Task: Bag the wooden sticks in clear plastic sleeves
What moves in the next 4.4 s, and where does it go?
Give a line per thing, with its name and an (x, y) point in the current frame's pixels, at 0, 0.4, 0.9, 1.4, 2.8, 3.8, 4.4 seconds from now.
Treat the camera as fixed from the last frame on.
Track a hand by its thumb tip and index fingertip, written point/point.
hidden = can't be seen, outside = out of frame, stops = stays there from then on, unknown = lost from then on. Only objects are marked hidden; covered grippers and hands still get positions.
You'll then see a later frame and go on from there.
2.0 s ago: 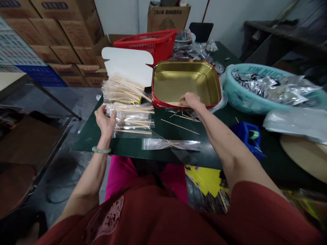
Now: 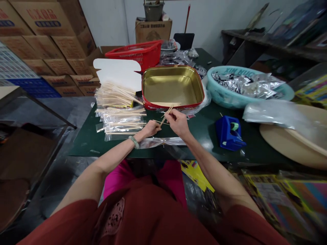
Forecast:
tied bundle of clear plastic sleeves: (163, 142) (163, 142) (166, 143) (167, 142) (165, 144) (176, 142) (176, 142)
small bunch of wooden sticks: (167, 116) (186, 115) (213, 132) (208, 132) (210, 138) (201, 135) (160, 158)
clear plastic sleeve: hidden hidden hidden hidden (182, 141) (172, 162) (161, 159)
left hand: (160, 129)/(156, 133) (161, 128)/(163, 127) (172, 143)/(173, 145) (177, 142)/(177, 144) (171, 144)/(173, 138) (179, 157)/(179, 158) (179, 145)/(177, 144)
right hand: (165, 116)/(164, 118) (181, 117)/(178, 122) (204, 133)/(201, 137) (201, 133)/(198, 135) (197, 135)/(197, 138) (204, 123)/(211, 114) (179, 136)/(180, 128)

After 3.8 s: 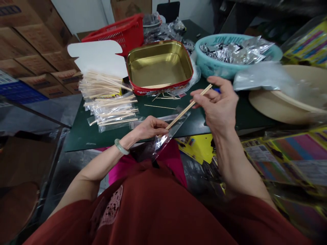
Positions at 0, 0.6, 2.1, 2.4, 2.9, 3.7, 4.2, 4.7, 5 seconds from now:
small bunch of wooden sticks: (188, 108) (153, 138) (157, 127) (160, 134) (157, 141) (155, 148) (152, 147) (115, 100) (115, 105)
clear plastic sleeve: (165, 139) (154, 138) (158, 129) (161, 134) (158, 141) (156, 148) (152, 145) (114, 101) (114, 105)
left hand: (170, 133)/(171, 134) (168, 121)/(167, 122) (162, 105)/(163, 109) (172, 111)/(170, 117) (164, 120)/(163, 119) (158, 121)/(160, 123) (159, 120)/(147, 117) (97, 102)/(94, 101) (102, 110)/(98, 104)
right hand: (190, 95)/(196, 84) (168, 113)/(168, 105) (200, 162)/(203, 164) (183, 133)/(181, 128) (167, 123)/(166, 119) (169, 123)/(165, 124) (159, 121)/(163, 115) (159, 84)/(157, 85) (159, 90)/(156, 91)

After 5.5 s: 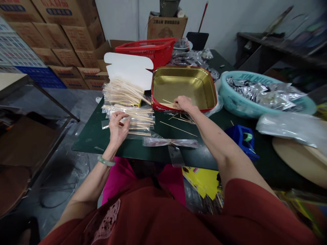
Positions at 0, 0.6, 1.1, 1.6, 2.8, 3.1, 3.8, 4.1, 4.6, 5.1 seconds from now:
tied bundle of clear plastic sleeves: (170, 142) (170, 142) (170, 142) (170, 142) (175, 144) (175, 143) (177, 146) (178, 148) (172, 145) (190, 139)
small bunch of wooden sticks: (171, 103) (171, 105) (198, 63) (178, 115) (220, 134) (222, 138) (224, 139) (210, 140) (249, 144) (271, 150)
clear plastic sleeve: hidden hidden hidden hidden hidden hidden (194, 144) (186, 144) (199, 140) (218, 155)
left hand: (128, 119)/(129, 117) (132, 122)/(134, 122) (139, 119)/(139, 115) (173, 124)/(170, 127) (179, 143)/(186, 145) (183, 143)/(186, 144) (182, 143)/(181, 145) (184, 143)/(184, 142) (174, 143)/(174, 143) (191, 143)/(190, 132)
right hand: (177, 105)/(175, 106) (179, 108)/(176, 108) (190, 84)/(188, 84) (172, 119)/(174, 121) (210, 136)/(206, 139) (213, 138)/(208, 140) (205, 137)/(203, 140) (196, 140)/(192, 142) (227, 140)/(230, 141) (244, 144)/(246, 147)

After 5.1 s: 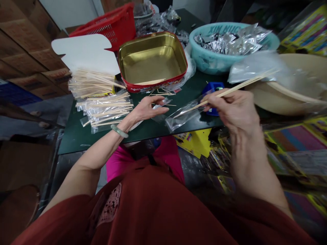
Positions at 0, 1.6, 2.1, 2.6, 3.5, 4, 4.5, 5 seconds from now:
small bunch of wooden sticks: (225, 93) (150, 139) (151, 136) (152, 130) (152, 147) (152, 149) (152, 150) (147, 145)
clear plastic sleeve: (187, 114) (151, 139) (152, 136) (152, 130) (153, 145) (152, 147) (152, 149) (148, 144)
left hand: (166, 113)/(165, 103) (159, 118)/(167, 117) (157, 112)/(159, 116) (159, 105)/(158, 111) (157, 118)/(158, 116) (156, 119)/(158, 120) (157, 121)/(158, 121) (162, 125)/(156, 119)
right hand: (204, 96)/(208, 99) (164, 114)/(162, 114) (200, 109)/(199, 111) (193, 136)/(192, 139) (164, 119)/(161, 116) (166, 121)/(159, 122) (168, 123)/(159, 125) (172, 124)/(164, 119)

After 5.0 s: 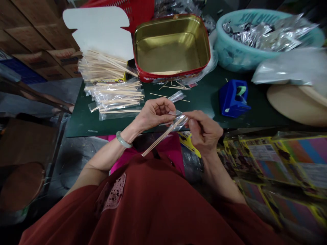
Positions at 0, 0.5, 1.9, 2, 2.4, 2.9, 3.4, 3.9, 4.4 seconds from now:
tied bundle of clear plastic sleeves: (173, 99) (173, 99) (173, 99) (173, 99) (173, 99) (173, 99) (173, 99) (159, 107) (164, 109)
small bunch of wooden sticks: hidden hidden (168, 72) (169, 71) (173, 69) (169, 35) (176, 57) (177, 85) (193, 91)
left hand: (182, 119)/(173, 112) (173, 114)/(170, 102) (154, 78)/(157, 76) (154, 78)/(157, 77) (153, 77)/(154, 78) (160, 59)/(157, 62) (170, 83)/(166, 87) (160, 100)/(160, 99) (153, 114)/(158, 115)
right hand: (191, 119)/(183, 113) (171, 117)/(174, 127) (192, 107)/(189, 110) (192, 107)/(189, 110) (192, 107)/(188, 110) (192, 106)/(189, 109) (179, 78)/(181, 72) (179, 79)/(178, 85) (190, 88)/(189, 93)

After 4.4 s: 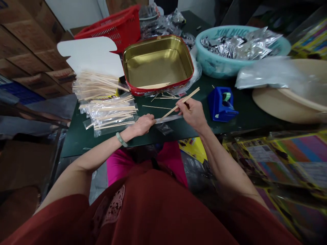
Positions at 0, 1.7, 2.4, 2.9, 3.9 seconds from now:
small bunch of wooden sticks: (181, 103) (191, 101) (204, 97) (188, 108) (265, 93)
clear plastic sleeve: hidden hidden (168, 114) (170, 117) (206, 104)
right hand: (177, 100)/(178, 105) (183, 104)/(181, 106) (190, 98)/(190, 102) (175, 110)/(173, 114) (242, 90)/(242, 96)

